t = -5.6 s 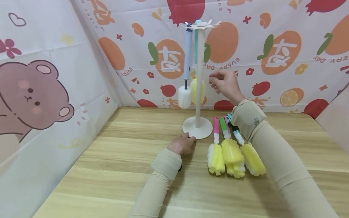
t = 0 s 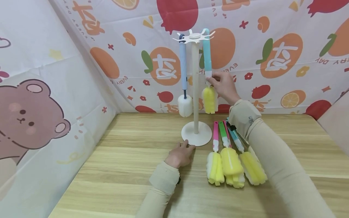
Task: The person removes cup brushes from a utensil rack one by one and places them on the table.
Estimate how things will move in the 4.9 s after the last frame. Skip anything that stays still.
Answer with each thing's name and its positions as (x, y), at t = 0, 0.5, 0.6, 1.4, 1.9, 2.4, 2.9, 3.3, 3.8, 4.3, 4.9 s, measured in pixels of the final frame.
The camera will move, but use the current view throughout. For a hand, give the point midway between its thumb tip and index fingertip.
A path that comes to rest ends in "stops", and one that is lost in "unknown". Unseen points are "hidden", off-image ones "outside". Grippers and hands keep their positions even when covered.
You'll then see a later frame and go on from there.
teal-handled yellow sponge brush: (208, 71) (219, 76) (220, 77) (234, 89) (240, 97) (242, 106) (244, 117) (247, 124) (250, 133) (244, 143) (241, 149)
right hand: (198, 77) (209, 81) (210, 82) (223, 92) (229, 99) (232, 107) (234, 116) (236, 123) (238, 129) (233, 137) (231, 145)

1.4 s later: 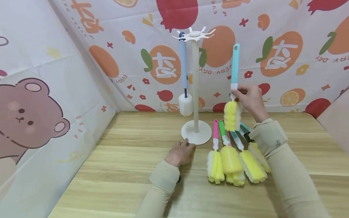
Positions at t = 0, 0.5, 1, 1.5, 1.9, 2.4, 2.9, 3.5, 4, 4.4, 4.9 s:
teal-handled yellow sponge brush: (234, 88) (239, 96) (242, 105) (244, 115) (247, 123) (250, 131) (243, 142) (241, 147) stops
right hand: (223, 90) (229, 97) (232, 106) (234, 114) (236, 122) (238, 128) (233, 136) (231, 143) (238, 146) (237, 146) (236, 144)

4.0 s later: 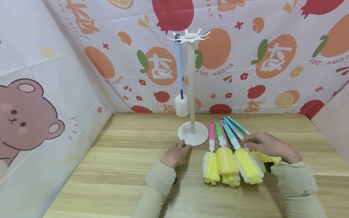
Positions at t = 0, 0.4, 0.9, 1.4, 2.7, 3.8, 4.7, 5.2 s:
left hand: (179, 154) (180, 154) (180, 154) (180, 152) (185, 141) (180, 152) (182, 152) (179, 154)

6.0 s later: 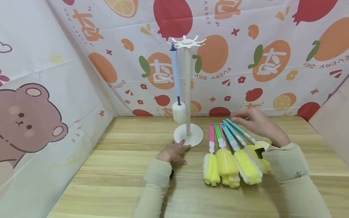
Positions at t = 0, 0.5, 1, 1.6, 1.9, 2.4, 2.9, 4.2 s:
right hand: (223, 120) (207, 98) (195, 90) (182, 90) (177, 90) (170, 89) (167, 87) (162, 89)

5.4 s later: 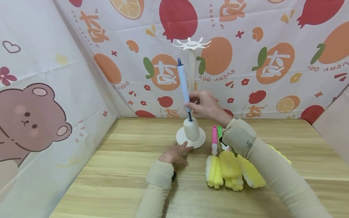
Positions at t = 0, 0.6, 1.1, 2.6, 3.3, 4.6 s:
blue-handled white sponge brush: (187, 99) (196, 99) (204, 97) (225, 92) (234, 96) (243, 117)
right hand: (176, 104) (185, 103) (194, 101) (216, 95) (225, 99) (233, 116)

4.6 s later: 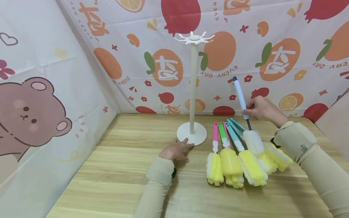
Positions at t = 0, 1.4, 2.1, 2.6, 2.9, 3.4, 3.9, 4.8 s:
blue-handled white sponge brush: (245, 114) (250, 139) (252, 144) stops
right hand: (235, 113) (235, 134) (237, 140) (239, 136) (242, 128) (251, 123) (266, 122) (273, 123)

